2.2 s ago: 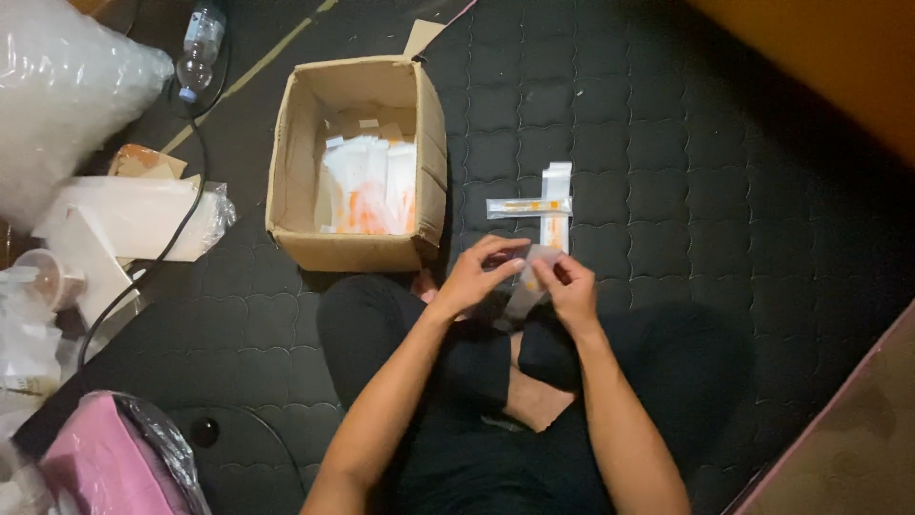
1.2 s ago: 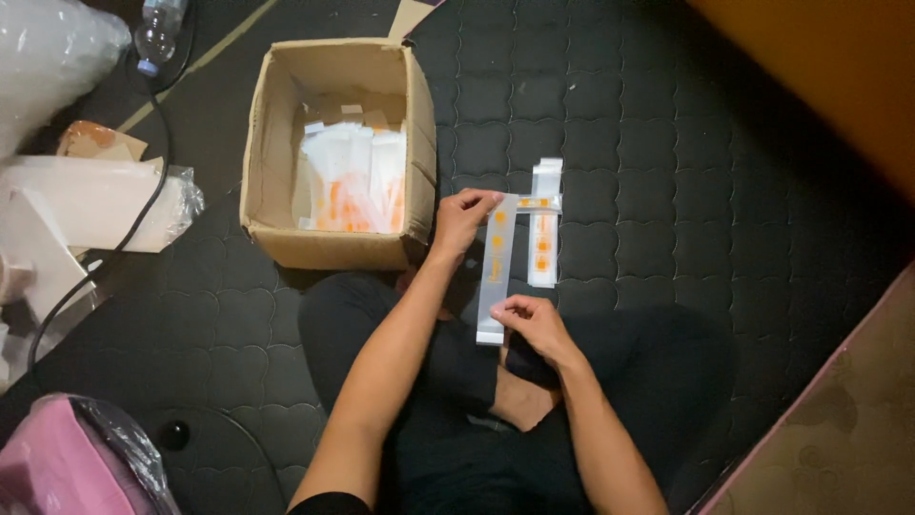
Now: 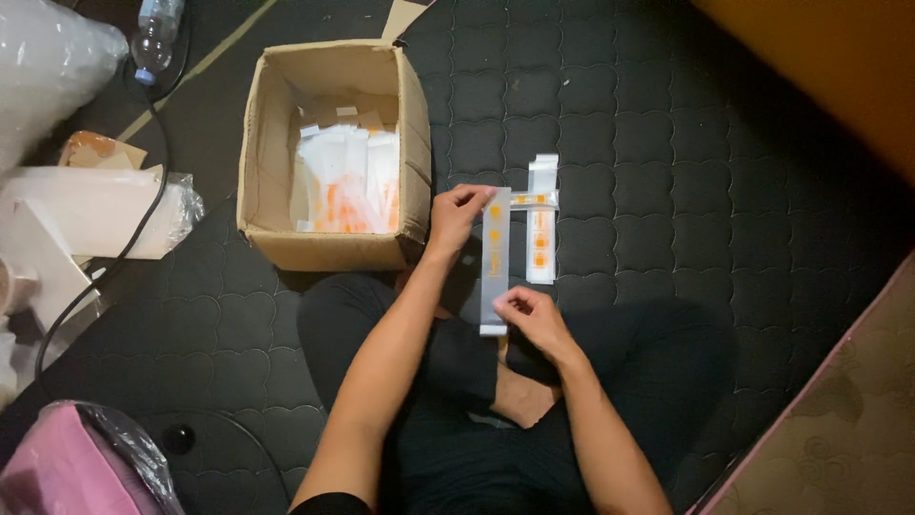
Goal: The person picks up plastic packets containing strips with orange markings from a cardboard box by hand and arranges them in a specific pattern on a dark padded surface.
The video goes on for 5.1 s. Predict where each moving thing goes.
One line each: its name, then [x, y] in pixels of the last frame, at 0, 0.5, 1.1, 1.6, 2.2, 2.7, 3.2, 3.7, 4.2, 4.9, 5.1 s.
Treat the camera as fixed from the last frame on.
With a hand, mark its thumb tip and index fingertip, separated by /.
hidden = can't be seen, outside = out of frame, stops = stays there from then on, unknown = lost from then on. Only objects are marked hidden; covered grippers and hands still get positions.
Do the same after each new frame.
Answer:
translucent plastic sleeve with orange print: [495, 260] [540, 256] [553, 274] [529, 256] [532, 244] [534, 243] [533, 263] [522, 248] [510, 265] [499, 260] [498, 261]
left hand: [495, 191]/[495, 189] [470, 241]/[468, 238] [489, 268]/[490, 271] [455, 255]/[458, 254] [454, 241]/[458, 246] [459, 245]/[462, 246] [516, 270]/[521, 250] [522, 237]/[513, 239] [513, 192]/[506, 195] [502, 185]/[495, 187] [507, 185]/[500, 187]
right hand: [493, 308]/[492, 303] [583, 260]/[584, 263] [536, 263]/[539, 268] [572, 248]/[573, 256] [573, 238]/[578, 244] [575, 234]/[580, 239] [522, 256]/[525, 260] [518, 259]/[518, 267] [503, 315]/[492, 317] [502, 324]/[480, 321] [498, 327]/[478, 326]

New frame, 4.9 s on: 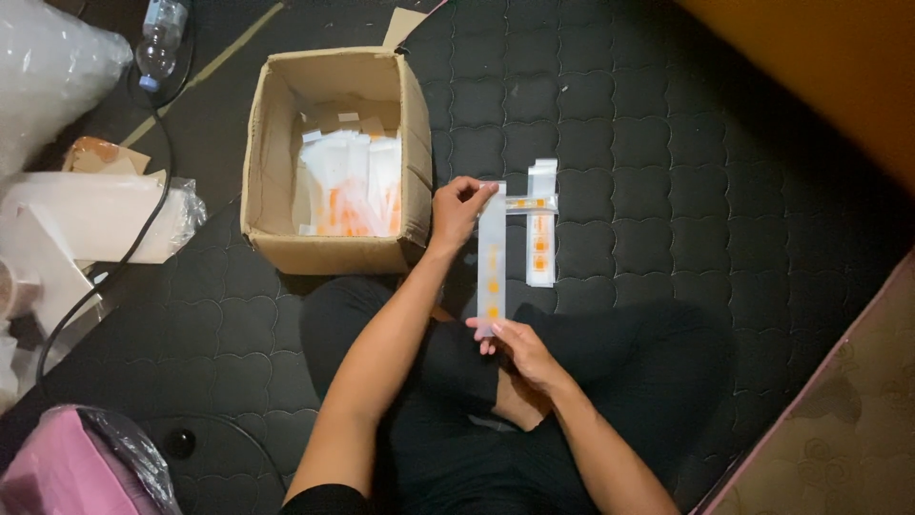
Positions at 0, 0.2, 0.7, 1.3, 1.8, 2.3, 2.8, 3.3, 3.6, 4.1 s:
translucent plastic sleeve with orange print: [492, 260] [491, 262] [493, 259] [530, 260] [513, 263] [497, 267] [497, 269] [497, 269] [499, 270] [520, 258]
left hand: [495, 186]/[488, 188] [500, 186]/[493, 188] [495, 185]/[490, 186] [523, 278]/[519, 271] [514, 220]/[514, 222] [500, 203]/[498, 205] [492, 201]/[491, 206] [496, 201]/[495, 205] [495, 201]/[496, 206] [473, 209]/[473, 213]
right hand: [495, 324]/[474, 322] [492, 327]/[471, 326] [494, 329]/[481, 329] [523, 264]/[518, 268] [522, 226]/[500, 229] [508, 277]/[483, 278] [514, 320]/[490, 322] [511, 322]/[489, 325] [512, 322]/[490, 324] [578, 290]/[565, 286]

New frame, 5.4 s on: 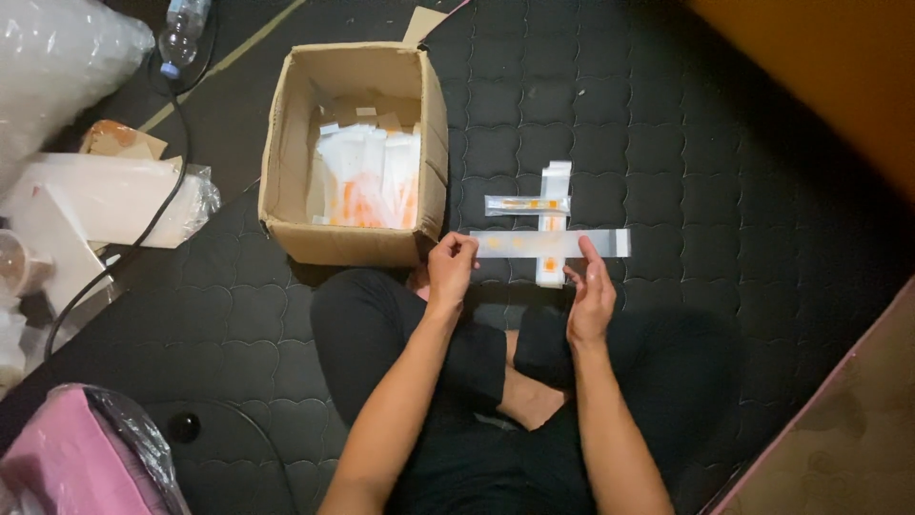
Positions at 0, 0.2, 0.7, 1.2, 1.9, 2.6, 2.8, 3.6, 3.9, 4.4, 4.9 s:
translucent plastic sleeve with orange print: [549, 243] [541, 246] [537, 248] [538, 249] [562, 256] [516, 249] [514, 263] [512, 265] [513, 264] [512, 266] [532, 251]
left hand: [474, 243]/[480, 247] [467, 243]/[472, 245] [464, 244]/[469, 245] [466, 244]/[469, 244] [495, 275]/[496, 261] [527, 213]/[514, 233] [527, 186]/[523, 197] [523, 195]/[521, 202] [523, 195]/[521, 200] [522, 195]/[522, 202] [491, 204]/[488, 205]
right hand: [596, 263]/[587, 238] [593, 268]/[593, 245] [594, 268]/[592, 246] [595, 269]/[593, 246] [565, 267]/[553, 262] [523, 260]/[506, 266] [518, 282]/[503, 285] [514, 323]/[500, 322] [515, 321]/[500, 321] [515, 324]/[501, 323] [565, 296]/[565, 286]

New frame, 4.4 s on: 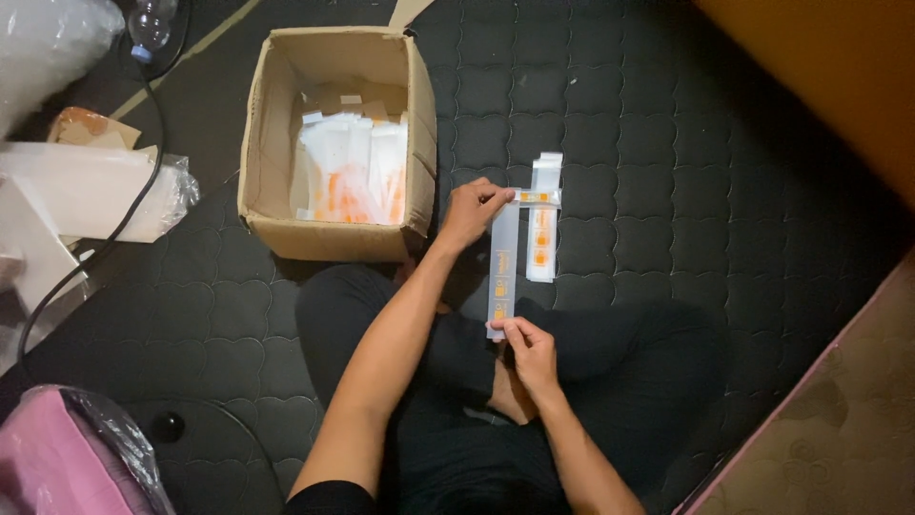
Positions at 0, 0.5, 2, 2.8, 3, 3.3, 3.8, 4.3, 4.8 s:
translucent plastic sleeve with orange print: [503, 265] [524, 251] [531, 256] [528, 256] [498, 266] [497, 275] [506, 274] [499, 237] [498, 251]
left hand: [514, 192]/[513, 199] [481, 202]/[478, 202] [455, 243]/[454, 242] [454, 244]/[453, 243] [467, 253]/[466, 247] [498, 263]/[492, 247] [508, 257]/[507, 252] [501, 170]/[502, 181] [496, 190]/[496, 194]
right hand: [506, 324]/[492, 323] [558, 296]/[557, 286] [585, 281]/[588, 254] [578, 280]/[592, 254] [519, 285]/[557, 244] [499, 288]/[496, 261] [509, 259]/[498, 262] [488, 277]/[486, 280] [496, 317]/[490, 310]

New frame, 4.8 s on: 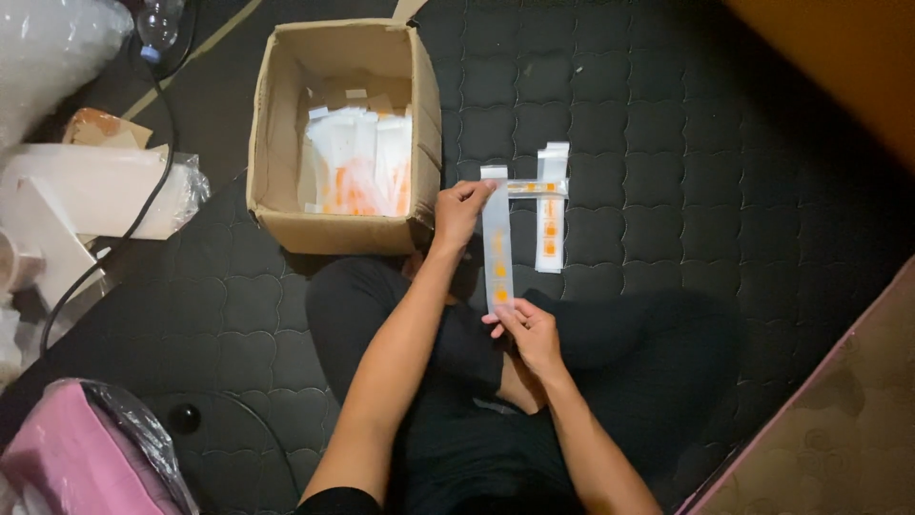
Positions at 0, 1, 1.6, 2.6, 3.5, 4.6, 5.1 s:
translucent plastic sleeve with orange print: [497, 243] [521, 246] [570, 219] [552, 207] stops
short narrow packet with orange markings: [526, 187] [526, 187] [515, 189] [523, 165] [508, 190] stops
translucent plastic sleeve with orange print: hidden hidden hidden hidden [334, 160] [474, 213] [511, 229]
left hand: [496, 183]/[496, 186] [525, 190]/[520, 204] [496, 191]/[495, 190] [532, 165]/[526, 151] [347, 174]/[317, 137] [478, 168]/[471, 171] [497, 218]/[487, 222]
right hand: [498, 310]/[492, 303] [525, 251]/[527, 244] [573, 221]/[579, 214] [588, 208]/[591, 204] [577, 209]/[577, 202] [474, 191]/[489, 151] [505, 218]/[515, 202]

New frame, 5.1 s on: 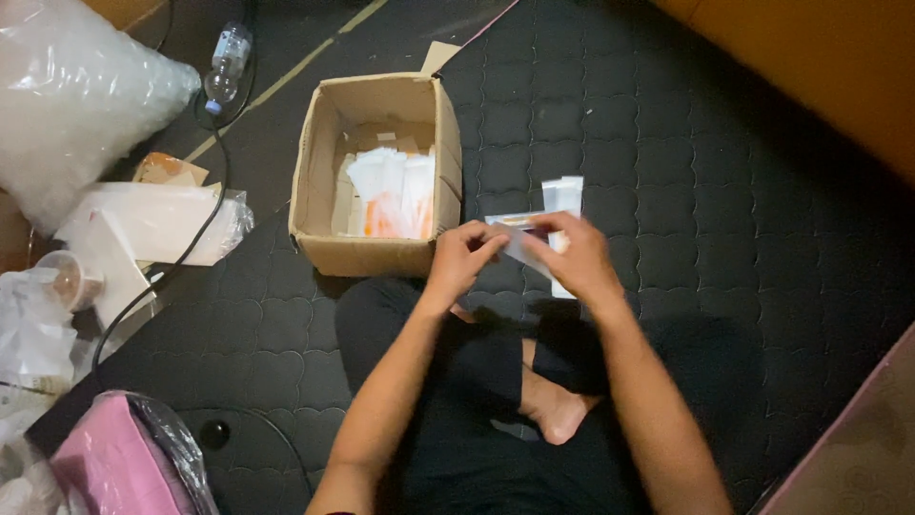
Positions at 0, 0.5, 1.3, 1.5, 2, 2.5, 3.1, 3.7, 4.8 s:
translucent plastic sleeve with orange print: [526, 250] [549, 269] [541, 257] [541, 259] [536, 258] [588, 273] [527, 279] [518, 291] [523, 288]
left hand: [512, 240]/[503, 245] [504, 268]/[506, 274] [488, 254]/[489, 255] [488, 255]/[488, 256] [485, 253]/[485, 257] [524, 299]/[529, 300] [534, 243]/[537, 253] [516, 227]/[521, 234] [515, 225]/[520, 223]
right hand: [520, 239]/[529, 225] [520, 259]/[505, 268] [601, 249]/[597, 258] [599, 254]/[594, 258] [594, 253]/[588, 258] [639, 244]/[636, 242] [538, 254]/[530, 258] [513, 343]/[507, 340] [522, 338]/[518, 335]

